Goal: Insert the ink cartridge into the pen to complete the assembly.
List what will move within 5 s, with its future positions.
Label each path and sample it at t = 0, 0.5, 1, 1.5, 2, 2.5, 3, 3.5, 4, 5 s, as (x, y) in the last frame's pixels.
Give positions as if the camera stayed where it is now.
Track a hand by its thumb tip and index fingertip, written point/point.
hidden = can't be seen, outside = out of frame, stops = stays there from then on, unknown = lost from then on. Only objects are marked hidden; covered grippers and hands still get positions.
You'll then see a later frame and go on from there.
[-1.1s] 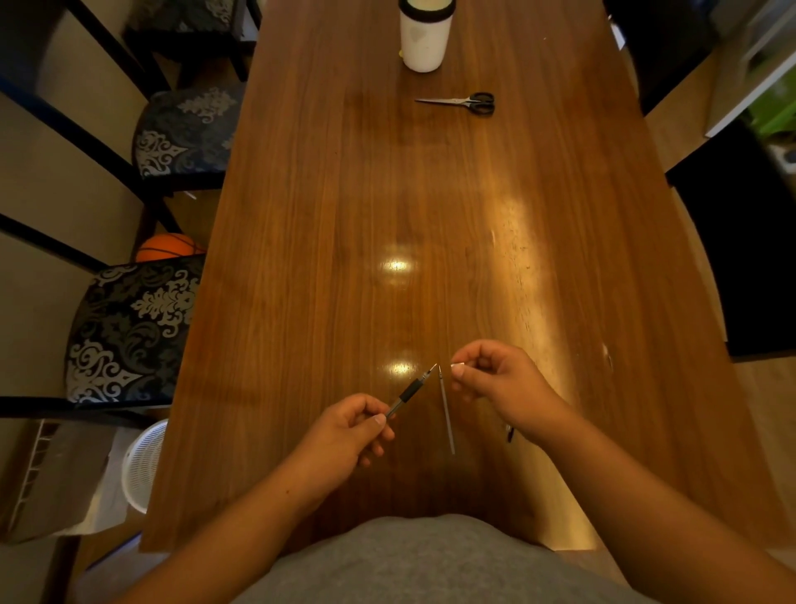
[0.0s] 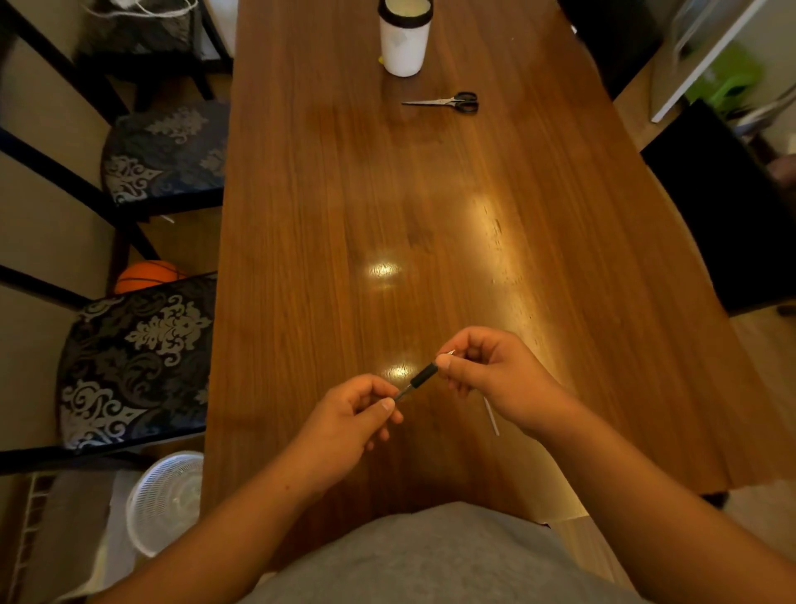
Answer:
pen barrel with black grip: (405, 391) (404, 389) (409, 391) (409, 393) (407, 394) (426, 386) (473, 372) (473, 392) (477, 394) (507, 363)
silver cone pen tip: (448, 356) (442, 350) (447, 349) (445, 350) (442, 352) (464, 341) (481, 354) (494, 363) (500, 362) (541, 328)
clear pen cap with black clip: hidden hidden hidden hidden hidden hidden hidden (551, 405) (553, 383) (556, 318)
left hand: (390, 401)/(402, 398) (388, 400)/(403, 397) (392, 401)/(409, 401) (395, 406)/(405, 400) (395, 408)/(404, 403) (415, 401)/(420, 395) (462, 387)/(468, 384) (466, 408)/(468, 406) (471, 408)/(474, 406) (496, 379)/(502, 372)
right hand: (436, 361)/(438, 362) (438, 354)/(429, 349) (443, 356)/(433, 350) (441, 357)/(430, 354) (436, 358)/(430, 359) (455, 346)/(448, 349) (502, 336)/(496, 340) (544, 385)/(560, 388) (542, 383)/(542, 380) (562, 303)/(561, 296)

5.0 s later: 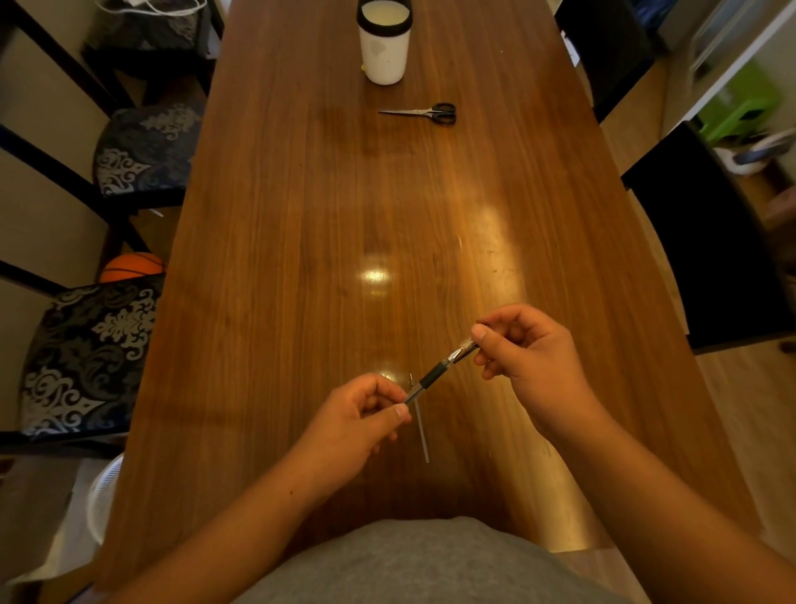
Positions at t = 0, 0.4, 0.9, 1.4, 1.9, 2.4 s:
pen barrel with black grip: (414, 392) (413, 384) (420, 383) (408, 404) (376, 449) (389, 459)
clear pen cap with black clip: (466, 349) (450, 346) (457, 335) (431, 361) (383, 414) (390, 415)
left hand: (401, 407)/(407, 401) (396, 397)/(410, 393) (412, 390)/(426, 391) (405, 423)/(413, 413) (379, 459)/(369, 471) (397, 463)/(385, 477)
right hand: (473, 333)/(474, 326) (453, 330)/(456, 324) (465, 313)/(464, 305) (438, 364)/(440, 339) (501, 464)/(520, 419) (502, 465)/(519, 421)

